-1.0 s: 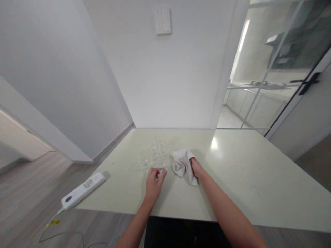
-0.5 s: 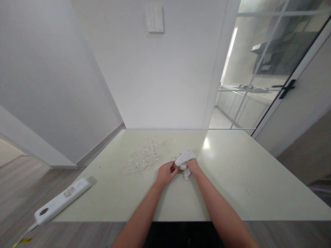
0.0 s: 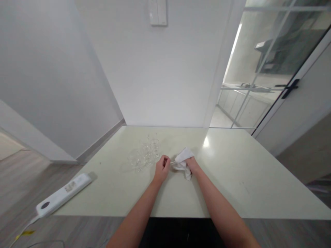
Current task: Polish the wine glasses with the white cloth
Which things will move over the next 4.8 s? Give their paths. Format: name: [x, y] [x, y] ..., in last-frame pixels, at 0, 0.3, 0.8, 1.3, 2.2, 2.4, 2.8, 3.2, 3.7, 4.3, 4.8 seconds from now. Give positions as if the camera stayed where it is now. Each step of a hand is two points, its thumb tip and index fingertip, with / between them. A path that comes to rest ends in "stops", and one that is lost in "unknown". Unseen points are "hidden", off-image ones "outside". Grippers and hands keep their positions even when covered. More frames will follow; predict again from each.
white cloth: [184, 161] [183, 161] [181, 161] [183, 162] [183, 163] [183, 163] [180, 169] stops
left hand: [169, 160]/[170, 162] [168, 157]/[169, 159] [164, 156]/[167, 161] [164, 157]/[166, 162] [170, 161]/[169, 164] [164, 158]/[166, 161] stops
right hand: [182, 158]/[181, 155] [182, 159]/[180, 156] [177, 164]/[178, 159] [182, 154]/[181, 153] [183, 155]/[184, 153] [185, 153]/[183, 153] [177, 168]/[177, 165] [177, 167]/[175, 165] [177, 165]/[176, 164] [177, 164]/[175, 163] [177, 168]/[176, 166]

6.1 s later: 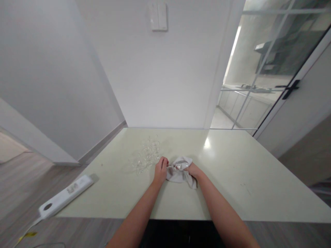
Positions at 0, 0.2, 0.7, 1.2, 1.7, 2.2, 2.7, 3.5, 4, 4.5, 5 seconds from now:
white cloth: [180, 172] [180, 172] [180, 171] [181, 171] [181, 167] [184, 165] [179, 171] stops
clear wine glass: [177, 167] [177, 167] [177, 166] [177, 165] [175, 162] [181, 157] [173, 163] [173, 162] stops
left hand: [166, 159]/[168, 165] [166, 160]/[168, 165] [166, 160]/[168, 165] [166, 159]/[168, 165] [164, 157]/[166, 162] [176, 165]/[176, 169] [172, 164]/[168, 162] [176, 166]/[173, 159] [174, 165]/[172, 158] [173, 164]/[169, 157] [172, 164]/[168, 155]
right hand: [177, 168]/[176, 166] [177, 168]/[176, 166] [178, 167]/[176, 165] [178, 166]/[176, 164] [181, 159]/[177, 162] [180, 160]/[180, 160] [173, 173]/[173, 170] stops

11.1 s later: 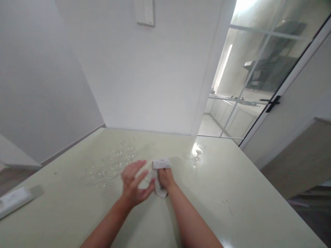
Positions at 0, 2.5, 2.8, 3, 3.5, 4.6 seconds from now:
clear wine glass: hidden [159, 166] [156, 167] [157, 168] [153, 171] [157, 166]
left hand: [152, 179]/[147, 173] [156, 171]/[155, 168] [152, 168]/[151, 167] [155, 172]/[153, 169] [152, 174]/[150, 167] [144, 162]/[145, 167]
right hand: [158, 166]/[153, 164] [166, 159]/[163, 160] [165, 161]/[166, 160] [167, 159]/[167, 159] [163, 160]/[161, 161] [163, 161]/[161, 161]

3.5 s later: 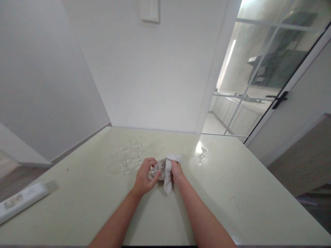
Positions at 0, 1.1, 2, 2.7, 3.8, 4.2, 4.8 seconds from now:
white cloth: [169, 169] [166, 167] [165, 176] [166, 176] [173, 161] [164, 174] [169, 176]
clear wine glass: [160, 168] [163, 163] [161, 169] [161, 169] [171, 164] [162, 170] [165, 170]
left hand: [159, 170]/[157, 163] [151, 159]/[152, 163] [150, 160]/[151, 165] [151, 160]/[152, 165] [165, 171]/[162, 170] [147, 159]/[150, 164] [155, 161]/[156, 163]
right hand: [169, 157]/[167, 158] [169, 158]/[167, 158] [161, 169]/[161, 166] [160, 170]/[160, 167] [183, 153]/[178, 154] [160, 173]/[159, 169] [165, 172]/[165, 168]

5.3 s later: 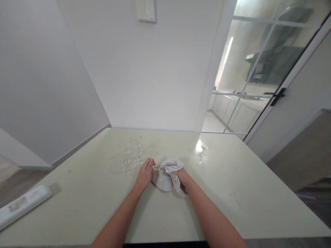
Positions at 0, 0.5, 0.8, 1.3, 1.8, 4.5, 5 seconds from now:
left hand: [153, 161]/[155, 167] [155, 166]/[153, 155] [153, 162]/[155, 159] [155, 163]/[154, 159] [153, 162]/[153, 158] [163, 170]/[156, 160] [164, 172]/[158, 159]

